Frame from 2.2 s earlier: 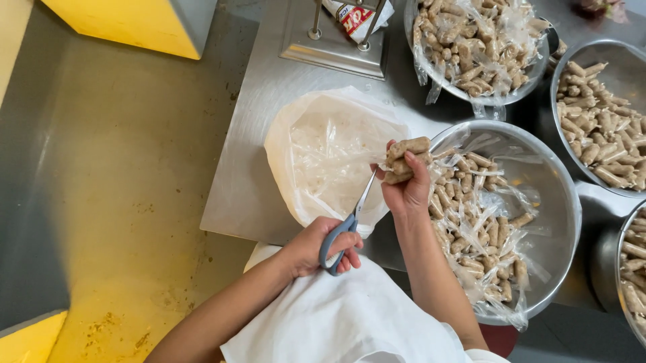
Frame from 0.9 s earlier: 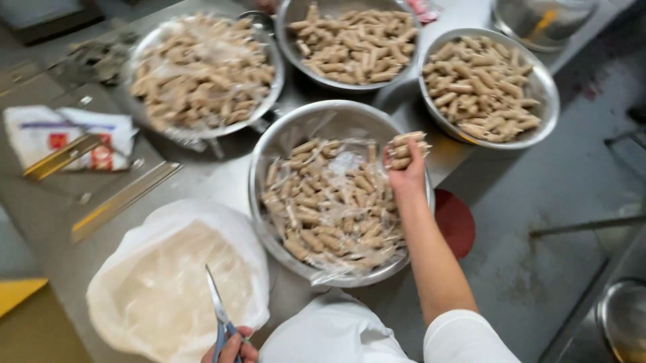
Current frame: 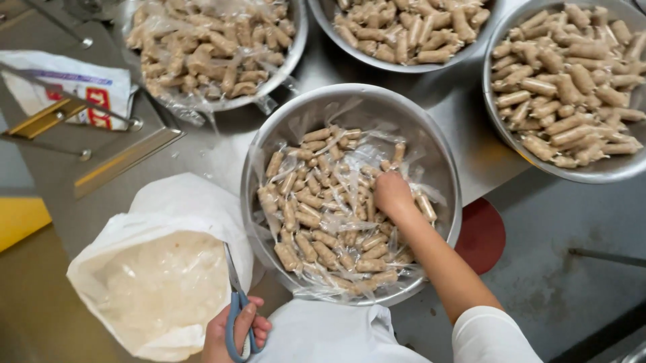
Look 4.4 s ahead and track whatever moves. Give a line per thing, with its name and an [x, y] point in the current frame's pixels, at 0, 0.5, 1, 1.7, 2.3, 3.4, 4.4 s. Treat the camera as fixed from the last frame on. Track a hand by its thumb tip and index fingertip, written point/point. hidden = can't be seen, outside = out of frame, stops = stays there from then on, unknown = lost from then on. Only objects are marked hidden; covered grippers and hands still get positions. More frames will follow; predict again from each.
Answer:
blue-handled scissors: [238, 295] [193, 340] outside [158, 361] [167, 353] outside outside
bunch of small sausages: hidden hidden hidden [385, 224] [374, 208] [215, 258] [177, 304]
left hand: [252, 301]/[261, 304] [210, 352]/[220, 348] outside outside outside/[192, 358] outside outside
right hand: [385, 190]/[384, 190] [306, 212]/[303, 202] [296, 237]/[299, 205] [383, 247]/[384, 215] [359, 224]/[371, 205] [209, 285]/[201, 242] [187, 324]/[163, 288]

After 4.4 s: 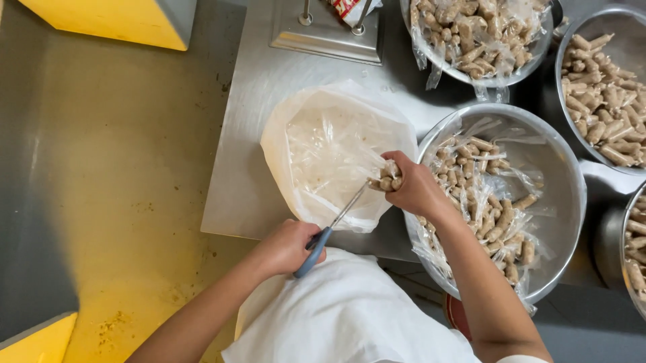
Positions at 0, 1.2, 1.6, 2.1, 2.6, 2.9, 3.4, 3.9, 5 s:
blue-handled scissors: [327, 232] [328, 223] [325, 217] [375, 226] [376, 221] [375, 218] [368, 216] [368, 218] [352, 209]
bunch of small sausages: [388, 177] [371, 188] [369, 186] [442, 127] [441, 137] [436, 138] [423, 147] [427, 142] [400, 157]
left hand: [325, 256]/[318, 248] [323, 246]/[321, 240] [321, 238]/[320, 234] [381, 246]/[379, 257] [385, 237]/[383, 247] [384, 238]/[382, 247] [378, 230]/[377, 240] [378, 236]/[377, 243] [361, 225]/[362, 232]
right hand: [388, 197]/[381, 159] [376, 208]/[359, 156] [381, 205]/[364, 159] [437, 120]/[438, 107] [441, 126]/[440, 121] [433, 131]/[444, 122] [418, 142]/[431, 130] [427, 135]/[427, 131] [397, 149]/[401, 143]

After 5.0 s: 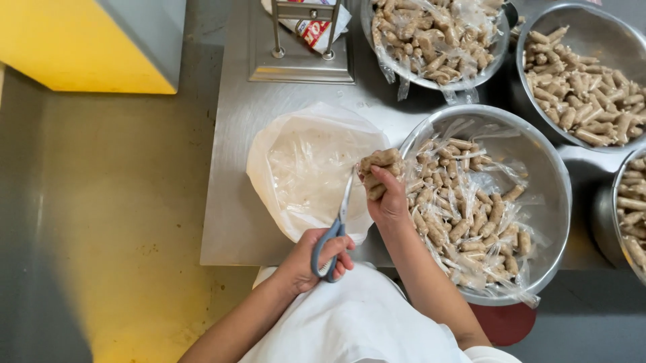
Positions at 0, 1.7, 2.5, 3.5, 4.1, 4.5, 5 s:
blue-handled scissors: [338, 227] [294, 224] [390, 215] [395, 229] [425, 224] [422, 224] [424, 214]
bunch of small sausages: [378, 171] [385, 184] outside hidden hidden hidden hidden
left hand: [349, 241]/[352, 248] [304, 237]/[303, 244] [407, 226]/[404, 230] [407, 238]/[403, 238] [439, 234]/[432, 234] [435, 235]/[430, 235] [438, 228]/[432, 215]
right hand: [374, 165]/[377, 158] [388, 177]/[386, 170] outside [483, 196]/[490, 190] [499, 184]/[497, 178] [480, 232]/[468, 220] [521, 210]/[517, 200]

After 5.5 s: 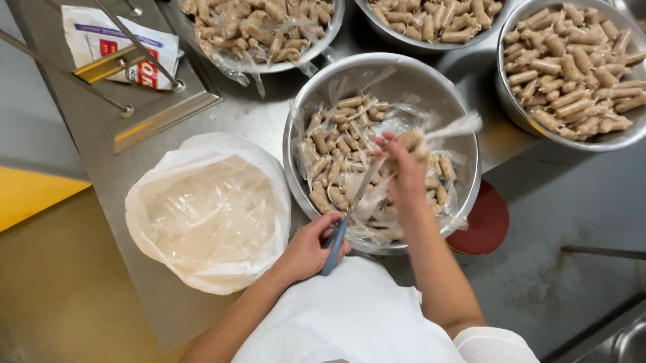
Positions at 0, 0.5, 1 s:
blue-handled scissors: [342, 226] [295, 228] [294, 237]
bunch of small sausages: [409, 147] [385, 165] [432, 181]
left hand: [352, 250]/[347, 222] [312, 245]/[303, 223] [314, 256]/[304, 234]
right hand: [388, 140]/[396, 136] [380, 180]/[388, 149] [432, 194]/[429, 171]

